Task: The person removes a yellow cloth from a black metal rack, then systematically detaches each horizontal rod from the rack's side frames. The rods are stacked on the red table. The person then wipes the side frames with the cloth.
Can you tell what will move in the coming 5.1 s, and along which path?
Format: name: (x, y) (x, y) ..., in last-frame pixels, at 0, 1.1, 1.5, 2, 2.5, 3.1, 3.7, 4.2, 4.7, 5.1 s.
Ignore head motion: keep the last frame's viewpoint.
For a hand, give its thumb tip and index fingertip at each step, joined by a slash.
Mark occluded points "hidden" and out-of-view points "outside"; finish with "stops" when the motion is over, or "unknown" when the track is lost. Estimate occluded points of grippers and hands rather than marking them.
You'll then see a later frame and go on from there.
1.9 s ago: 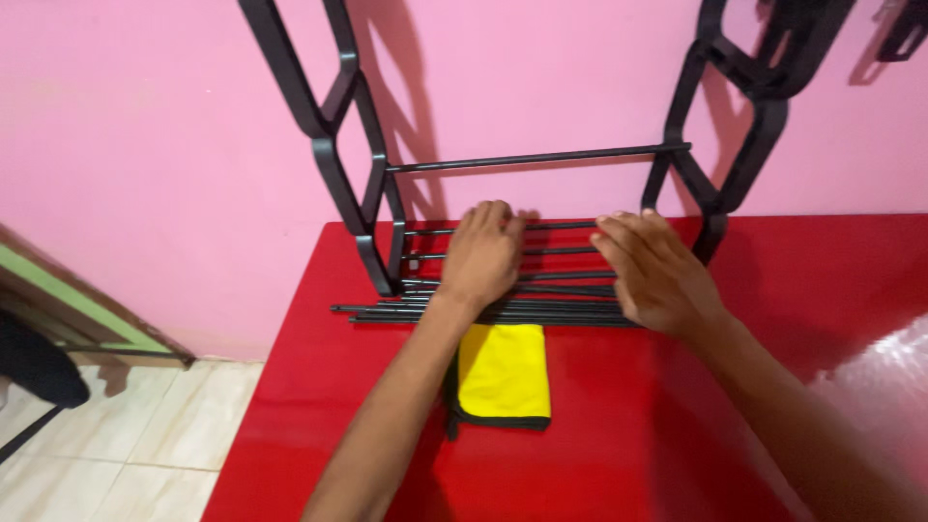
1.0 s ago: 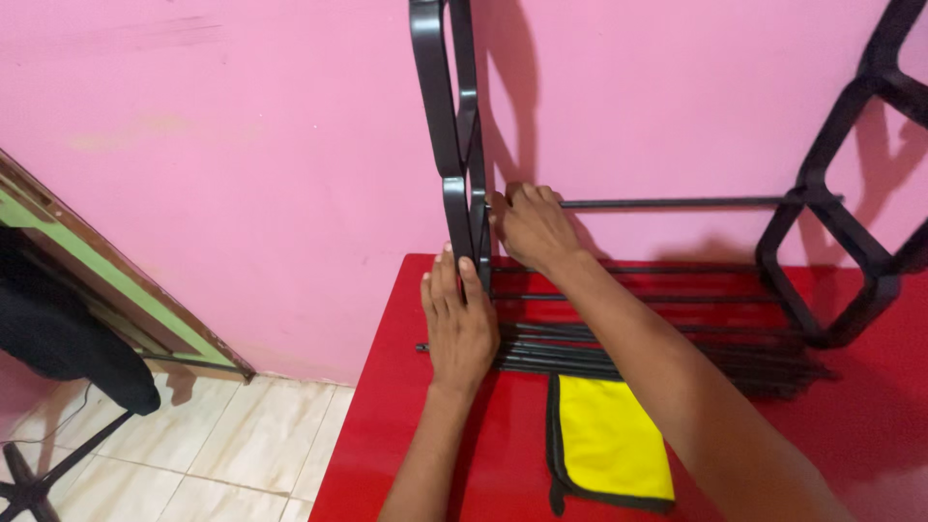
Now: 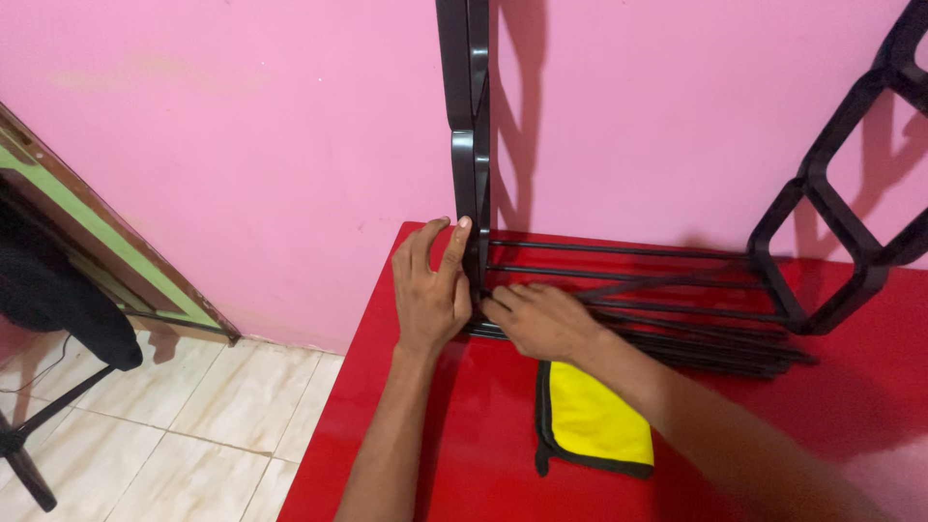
black plastic rack side frame: (902, 90) (902, 90) (902, 90) (902, 90) (902, 90) (902, 90) (902, 90) (902, 90) (902, 90) outside
thin black rod: (645, 306) (644, 295) (645, 294) (636, 294) (638, 298) (637, 296) (646, 286) (643, 282) (666, 278) (626, 277)
left hand: (455, 268)/(463, 220) (478, 291)/(457, 244) (471, 301)/(463, 251) (481, 304)/(466, 270) (480, 295)/(467, 268) (479, 297)/(464, 274) (482, 297)/(464, 273) (488, 289)/(452, 246) (674, 314)/(695, 291) (799, 304)/(789, 285)
right hand: (510, 324)/(491, 304) (542, 301)/(538, 285) (533, 300)/(533, 294) (496, 291)/(494, 280) (489, 294)/(491, 278) (495, 292)/(497, 280) (562, 289)/(556, 266) (678, 294)/(670, 272) (851, 314)/(854, 315) (862, 316)/(875, 283)

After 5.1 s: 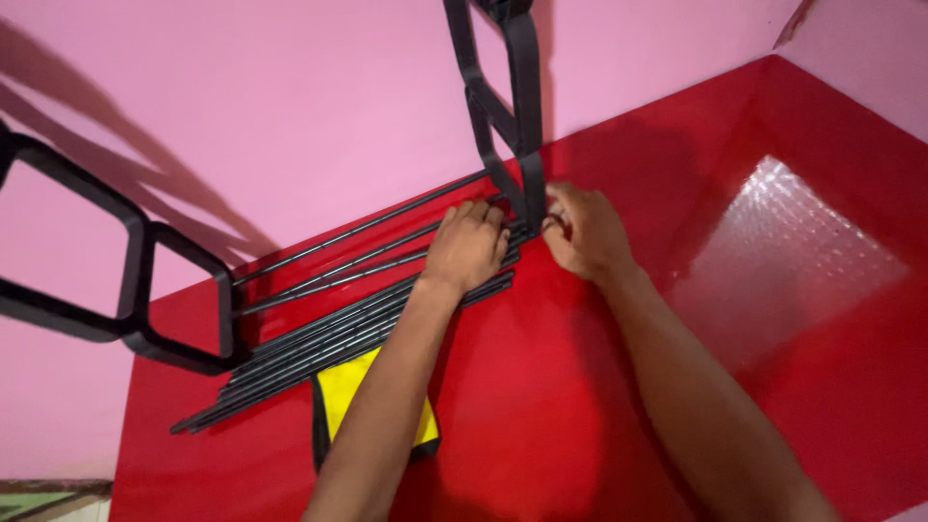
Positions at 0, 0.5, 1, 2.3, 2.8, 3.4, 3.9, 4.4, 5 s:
black plastic rack side frame: (36, 232) (36, 232) (36, 232) (15, 200) (13, 196) (3, 200) (16, 197) (10, 200) outside
black plastic rack side frame: (496, 17) (496, 15) (492, 18) outside stops
thin black rod: (377, 252) (377, 252) (377, 252) (377, 252) (375, 261) (351, 265) (325, 274) (312, 300) (312, 300)
left hand: (507, 232)/(498, 217) (522, 230)/(513, 224) (495, 238)/(488, 229) (202, 346)/(142, 335) (207, 350)/(166, 333) (207, 347)/(163, 331) (205, 350)/(168, 336) (199, 349)/(162, 338) (203, 350)/(136, 341)
right hand: (551, 221)/(542, 190) (537, 228)/(551, 217) (537, 228)/(548, 218) (354, 286)/(348, 275) (259, 310)/(261, 298) (237, 322)/(246, 304) (244, 319)/(244, 310) (274, 308)/(265, 305) (378, 241)/(371, 239)

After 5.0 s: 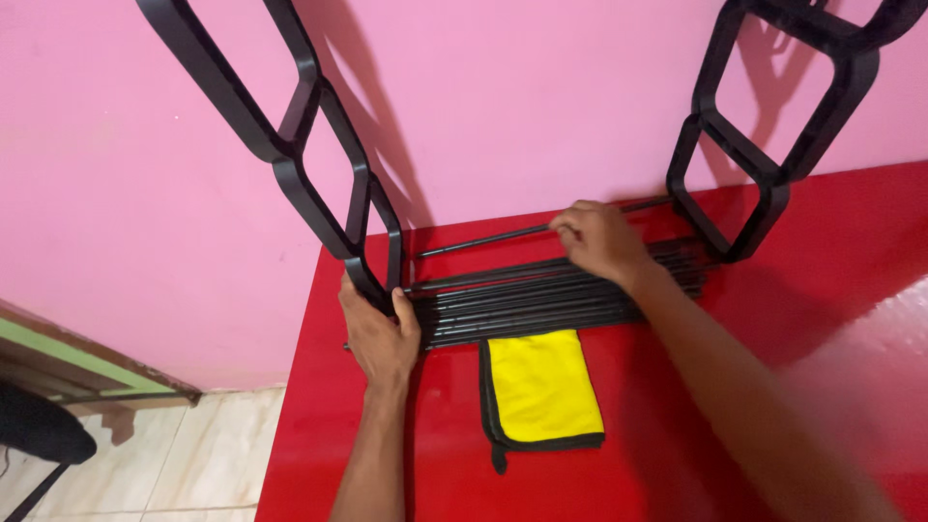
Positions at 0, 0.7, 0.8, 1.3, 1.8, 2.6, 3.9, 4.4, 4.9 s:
black plastic rack side frame: (299, 119) (326, 104) (339, 102) (297, 104) (343, 132) (309, 66) (329, 57) stops
black plastic rack side frame: (800, 23) (800, 23) (800, 23) (800, 23) (800, 23) (800, 23) (800, 23) (800, 23) (781, 4)
thin black rod: (542, 228) (550, 226) (550, 226) (552, 227) (541, 241) (543, 240) (562, 226) (524, 235) (522, 236)
left hand: (396, 290)/(345, 266) (381, 295)/(349, 261) (382, 297)/(356, 261) (377, 295)/(347, 267) (394, 289)/(367, 265) (444, 215)/(414, 202) (521, 199)/(510, 173) (651, 187)/(645, 173) (662, 182)/(649, 181)
right hand: (563, 229)/(554, 227) (591, 272)/(580, 252) (596, 269)/(576, 257) (571, 248)/(559, 226) (537, 249)/(520, 242) (550, 248)/(545, 227) (619, 216)/(611, 199) (760, 240)/(763, 236) (725, 226)/(753, 221)

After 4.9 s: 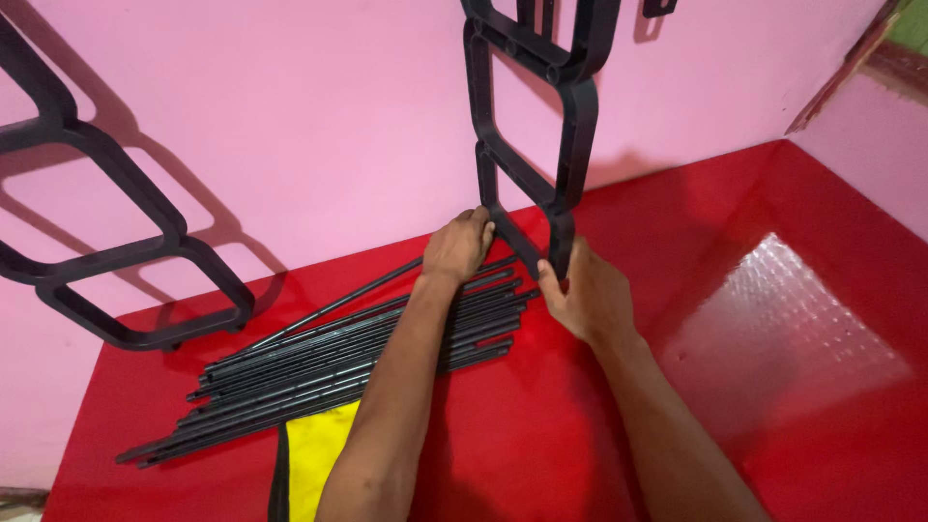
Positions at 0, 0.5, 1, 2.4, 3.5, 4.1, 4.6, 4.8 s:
black plastic rack side frame: (525, 52) (472, 74) (439, 95) (412, 46) (378, 102) stops
bundle of black rods: (336, 365) (336, 365) (336, 365) (347, 370) (348, 377) (345, 376) (352, 379) (356, 379)
thin black rod: (351, 297) (356, 300) (367, 309) hidden hidden hidden hidden hidden
left hand: (491, 223)/(484, 222) (473, 246)/(474, 228) (428, 296)/(424, 275) (388, 340)/(378, 308) (158, 371)/(197, 369) (187, 364)/(197, 351) (203, 369)/(220, 360) (203, 369)/(218, 355)
right hand: (542, 266)/(568, 258) (532, 276)/(551, 267) (511, 285)/(538, 276) (400, 228)/(419, 228) (499, 298)/(501, 277) (486, 312)/(488, 288) (480, 313)/(483, 288) (479, 322)/(481, 291)

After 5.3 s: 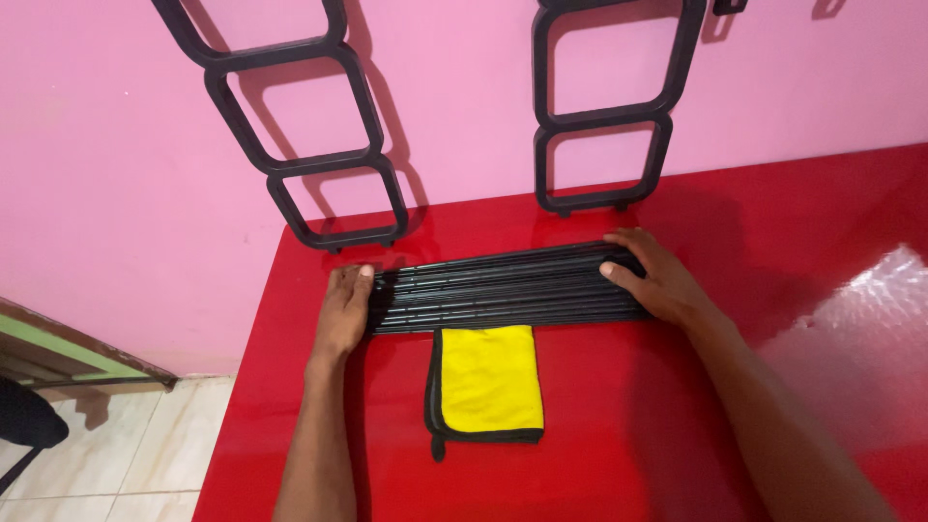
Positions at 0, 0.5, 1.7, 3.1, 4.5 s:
left hand: (367, 270)/(370, 267) (384, 275)/(375, 264) (349, 258)/(366, 255) (405, 293)/(379, 262) (448, 293)/(426, 261)
right hand: (605, 268)/(609, 237) (603, 272)/(610, 241) (628, 247)/(628, 225) (612, 284)/(617, 246) (576, 294)/(581, 252)

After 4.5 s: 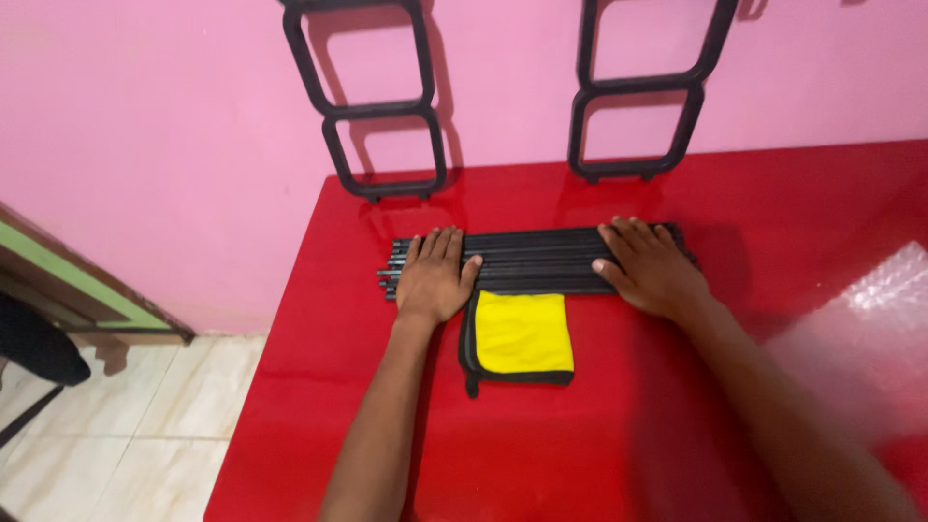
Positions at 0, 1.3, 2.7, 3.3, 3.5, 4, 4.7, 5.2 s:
yellow cloth with black trim: (519, 336) (519, 336) (519, 336) (519, 336) (519, 336) (519, 336) (519, 336) (539, 343)
right hand: (601, 267)/(607, 227) (603, 268)/(608, 230) (547, 313)/(548, 288) (552, 292)/(557, 283) (553, 289)/(564, 282) (552, 298)/(560, 286) (540, 327)/(546, 295) (565, 314)/(555, 298)

